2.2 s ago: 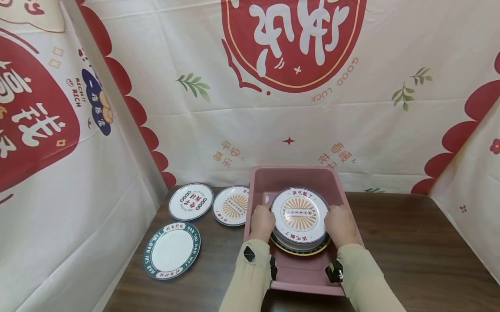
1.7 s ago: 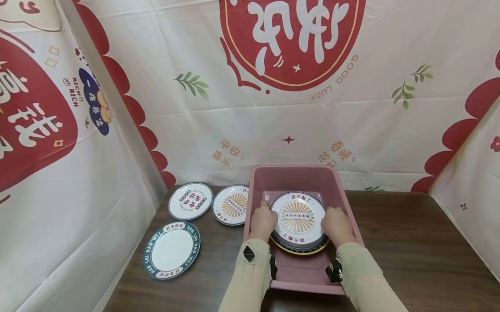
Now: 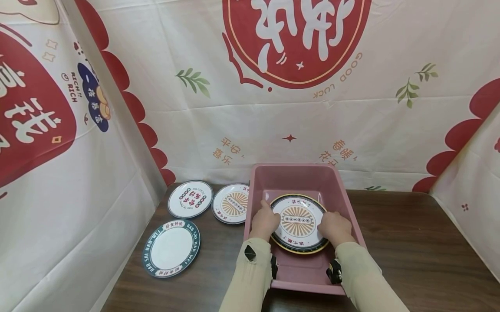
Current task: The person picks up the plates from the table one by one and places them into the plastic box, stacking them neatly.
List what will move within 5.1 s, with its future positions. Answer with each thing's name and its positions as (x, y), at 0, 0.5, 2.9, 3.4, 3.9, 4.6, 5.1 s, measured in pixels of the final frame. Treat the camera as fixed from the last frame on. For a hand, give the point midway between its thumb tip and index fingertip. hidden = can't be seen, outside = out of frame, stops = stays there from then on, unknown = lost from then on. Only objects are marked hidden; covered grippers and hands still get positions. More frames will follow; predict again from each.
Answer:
white plate with orange sunburst: (235, 204) (235, 204) (231, 208) (227, 208) (221, 185) (280, 177) (297, 187)
left hand: (276, 206) (277, 207) (230, 222) (223, 219) (217, 198) (267, 188) (284, 199)

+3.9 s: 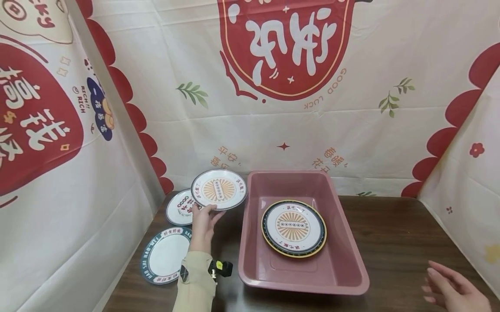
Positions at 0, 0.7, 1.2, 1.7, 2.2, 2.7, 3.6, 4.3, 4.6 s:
white plate with orange sunburst: (219, 190) (274, 181) (289, 190) (295, 196) (296, 199) (296, 206) (292, 216) (293, 221) (293, 223)
left hand: (215, 203) (262, 192) (278, 201) (285, 206) (270, 195) (274, 198) (274, 210) stops

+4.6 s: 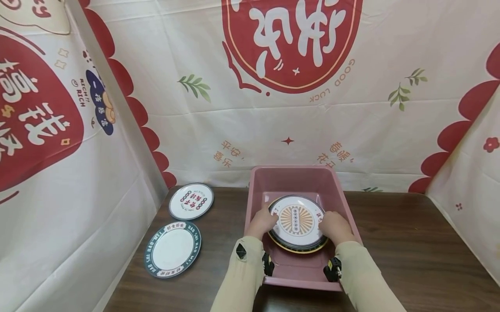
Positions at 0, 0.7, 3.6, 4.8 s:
white plate with orange sunburst: (297, 219) (297, 221) (299, 229) (299, 229)
white plate with teal lettered rim: (173, 249) (173, 249) (180, 237) (290, 192)
left hand: (280, 208) (281, 208) (163, 247) (266, 191)
right hand: (332, 225) (333, 225) (444, 269) (335, 195)

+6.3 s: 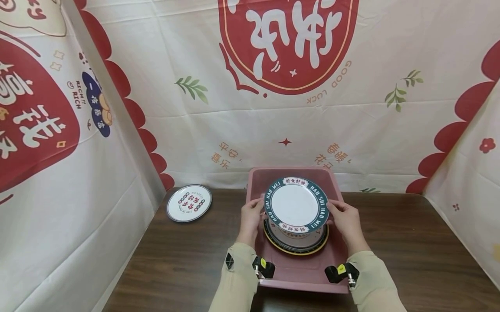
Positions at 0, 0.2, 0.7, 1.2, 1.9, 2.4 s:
white plate with teal lettered rim: (296, 205) (296, 208) (296, 214) (295, 219) stops
left hand: (272, 200) (273, 203) (276, 211) (274, 221) stops
right hand: (336, 202) (336, 205) (333, 215) (333, 223) (333, 227) (332, 228)

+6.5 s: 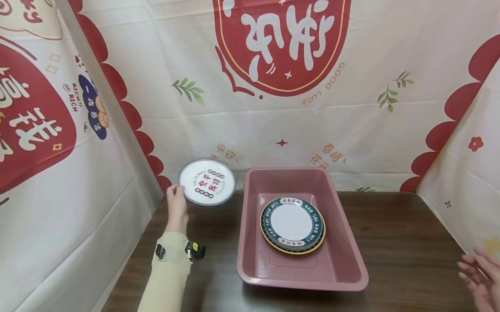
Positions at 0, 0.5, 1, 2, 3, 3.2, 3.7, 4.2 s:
white plate with red characters: (206, 182) (271, 196) (285, 201) (292, 202) (292, 217) stops
left hand: (191, 186) (252, 177) (265, 180) (272, 195) (274, 216) (275, 220) stops

